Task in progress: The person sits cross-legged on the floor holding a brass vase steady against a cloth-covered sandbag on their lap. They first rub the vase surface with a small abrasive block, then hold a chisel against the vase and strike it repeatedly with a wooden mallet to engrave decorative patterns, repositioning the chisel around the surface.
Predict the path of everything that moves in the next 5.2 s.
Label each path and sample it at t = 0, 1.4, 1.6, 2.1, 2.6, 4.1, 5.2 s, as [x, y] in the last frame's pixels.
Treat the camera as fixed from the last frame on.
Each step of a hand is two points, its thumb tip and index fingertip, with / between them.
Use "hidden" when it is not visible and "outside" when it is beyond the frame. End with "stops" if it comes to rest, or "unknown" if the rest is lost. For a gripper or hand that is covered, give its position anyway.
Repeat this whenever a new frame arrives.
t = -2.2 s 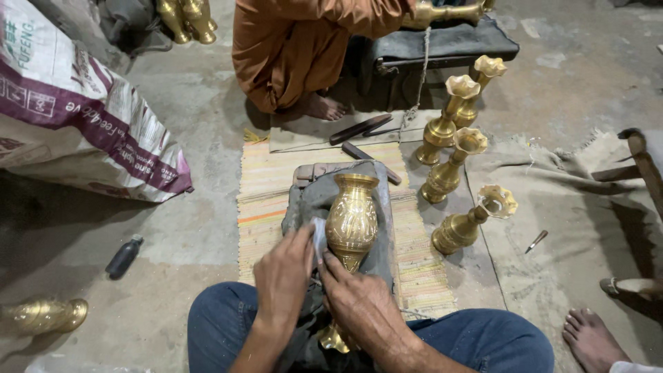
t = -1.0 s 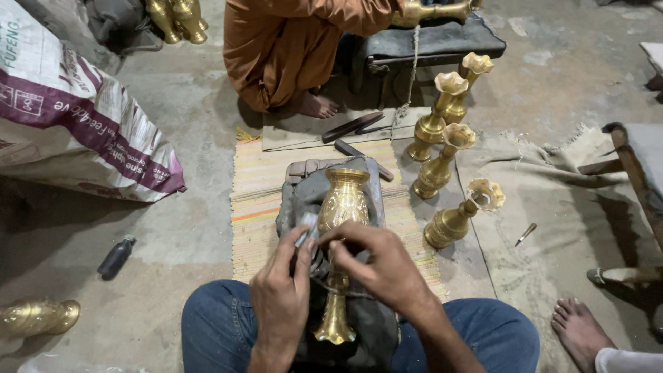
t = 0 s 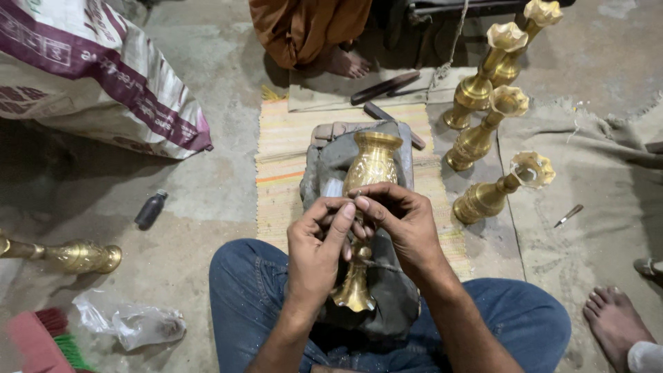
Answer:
pale blue-grey abrasive block: [331, 191] [331, 191] [331, 191] [331, 191] [327, 203] stops
left hand: [349, 209]/[359, 207] [352, 213]/[348, 197] [337, 204]/[337, 190] [339, 222]/[341, 207] [314, 222]/[314, 208] [324, 234]/[321, 216] [325, 236]/[323, 217]
right hand: [363, 204]/[355, 196] [370, 192]/[367, 178] [533, 148]/[451, 120] [355, 209]/[351, 200] [332, 257]/[330, 224] [343, 268]/[335, 231] [346, 265]/[338, 229]

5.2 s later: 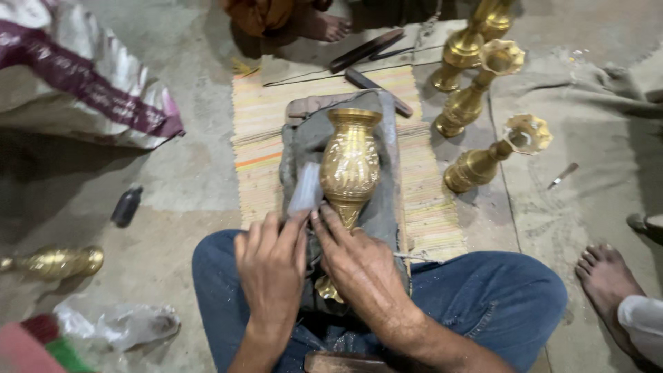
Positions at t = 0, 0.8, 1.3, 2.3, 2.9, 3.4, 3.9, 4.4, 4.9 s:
pale blue-grey abrasive block: [306, 191] [306, 190] [307, 190] [312, 186] [308, 186] [318, 177] [298, 199] [279, 221] [279, 221]
wooden mallet bar: [357, 365] [357, 365] [357, 365] [357, 365] [357, 365] outside outside [384, 364] [436, 187]
dark metal chisel: hidden hidden hidden hidden hidden hidden hidden [264, 202] [270, 233]
left hand: [306, 221]/[303, 202] [304, 225]/[299, 206] [306, 219]/[302, 200] [302, 161]/[299, 149] [308, 265]/[309, 246] [339, 195]/[307, 171] [293, 189]/[274, 183] [283, 205]/[266, 162] [282, 232]/[284, 220]
right hand: [331, 249]/[320, 213] [334, 255]/[322, 215] [336, 258]/[322, 217] [330, 252]/[320, 214] [358, 282]/[355, 252] [360, 367]/[365, 347] outside/[352, 357] outside/[361, 341] [406, 198]/[424, 175]

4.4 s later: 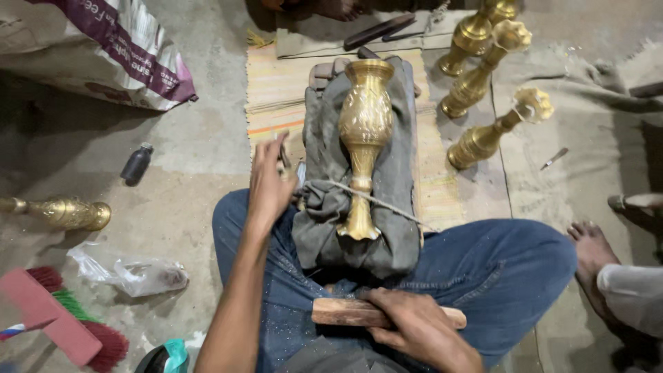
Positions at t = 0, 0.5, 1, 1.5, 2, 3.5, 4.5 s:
engraved brass vase: [365, 140] [365, 140] [361, 151] [362, 147] [362, 149] stops
wooden mallet bar: [388, 315] [454, 144] [406, 134] [407, 134] [409, 140] [374, 260] [438, 205]
dark metal chisel: [283, 161] [296, 181] [315, 179] [315, 184] [334, 186] [322, 188] [378, 190]
left hand: [300, 165]/[289, 122] [308, 181]/[309, 171] [326, 184]/[317, 158] [327, 190]/[320, 168] [344, 197]/[339, 175] [330, 197]/[326, 177] [380, 207]/[377, 181]
right hand: [376, 333]/[367, 297] [424, 156]/[438, 139] [357, 133]/[384, 83] [365, 129]/[389, 97] [364, 132]/[388, 104] [363, 256]/[357, 243] [415, 223]/[434, 203]

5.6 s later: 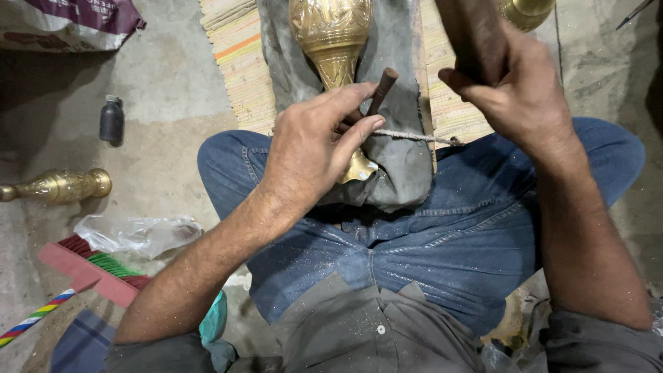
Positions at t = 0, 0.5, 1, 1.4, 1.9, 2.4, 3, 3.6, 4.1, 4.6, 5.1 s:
wooden mallet bar: [480, 44] [455, 73] [458, 73] [467, 47] [455, 61] [451, 64] [464, 30] [466, 29] [437, 42] [440, 39] [440, 57]
dark metal chisel: [377, 100] [377, 99] [377, 99] [376, 100] [377, 100] [373, 100] [369, 97] [366, 99] stops
left hand: [379, 124]/[372, 88] [376, 122]/[371, 90] [376, 127]/[371, 95] [376, 123]/[373, 91] [378, 125]/[370, 92] [375, 126]/[367, 95] [371, 122]/[368, 88] [369, 124]/[363, 90] [369, 126]/[361, 96] [368, 125]/[360, 96] [365, 126]/[353, 100]
right hand: [451, 83]/[465, 57] [453, 91]/[461, 63] [439, 99]/[446, 64] [447, 74]/[470, 52] [439, 84]/[454, 54] [440, 87]/[447, 57] [437, 67]/[456, 24] [440, 71]/[460, 43] [437, 82]/[442, 44] [429, 75]/[451, 46] [450, 75]/[456, 46]

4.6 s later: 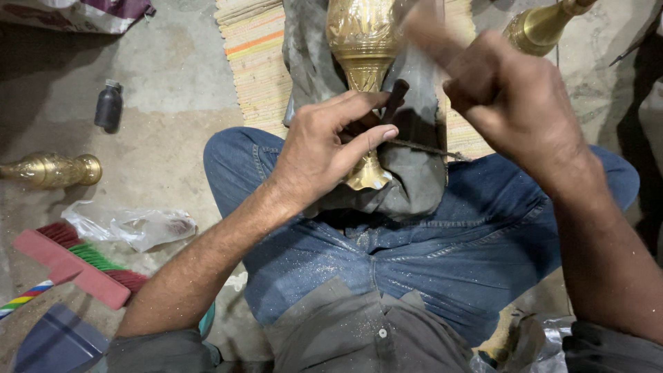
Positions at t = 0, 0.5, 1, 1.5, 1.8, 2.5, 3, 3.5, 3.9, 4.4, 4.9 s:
wooden mallet bar: [464, 60] [460, 77] [481, 43] [490, 35] [454, 75] [455, 75] [456, 69] [464, 58] [455, 72] [462, 49] [478, 33]
dark metal chisel: [392, 108] [388, 109] [388, 110] [388, 108] [386, 111] [384, 112] [382, 109] [383, 108] [379, 111] stops
left hand: [391, 135]/[385, 107] [388, 136]/[377, 110] [389, 138]/[379, 108] [389, 137]/[384, 107] [389, 138]/[381, 105] [386, 139]/[380, 105] [383, 139]/[382, 110] [384, 140]/[377, 113] [383, 140]/[369, 117] [379, 139]/[376, 113] [378, 137]/[371, 107]
right hand: [450, 93]/[474, 68] [468, 95]/[476, 68] [455, 89]/[467, 54] [465, 73]/[475, 34] [465, 88]/[473, 68] [457, 84]/[465, 69] [471, 83]/[477, 63] [462, 84]/[471, 52] [460, 88]/[471, 60] [458, 78]/[469, 48] [453, 77]/[475, 66]

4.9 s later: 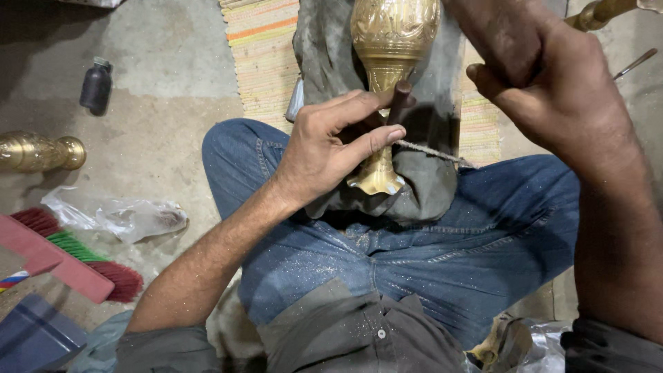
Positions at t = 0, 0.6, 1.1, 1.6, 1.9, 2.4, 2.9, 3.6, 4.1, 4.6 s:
wooden mallet bar: [504, 39] [484, 59] [483, 41] [467, 72] [475, 49] [500, 32] [502, 24] [394, 194] [494, 93] [493, 32]
dark metal chisel: [397, 108] [395, 107] [395, 110] [393, 111] [391, 108] [388, 107] [383, 106] [310, 120] [386, 111] [385, 107]
left hand: [396, 139]/[389, 107] [394, 140]/[393, 106] [396, 143]/[387, 109] [393, 140]/[386, 116] [390, 141]/[388, 115] [388, 139]/[382, 108] [386, 137]/[385, 106] [328, 134]/[316, 102] [391, 134]/[384, 93] [392, 134]/[379, 96]
right hand: [474, 82]/[498, 73] [481, 86]/[497, 53] [475, 86]/[490, 49] [484, 85]/[493, 61] [482, 78]/[499, 51] [473, 75]/[486, 39] [463, 71]/[503, 55] [403, 204]/[397, 173] [469, 132]/[504, 92] [492, 53]/[510, 39]

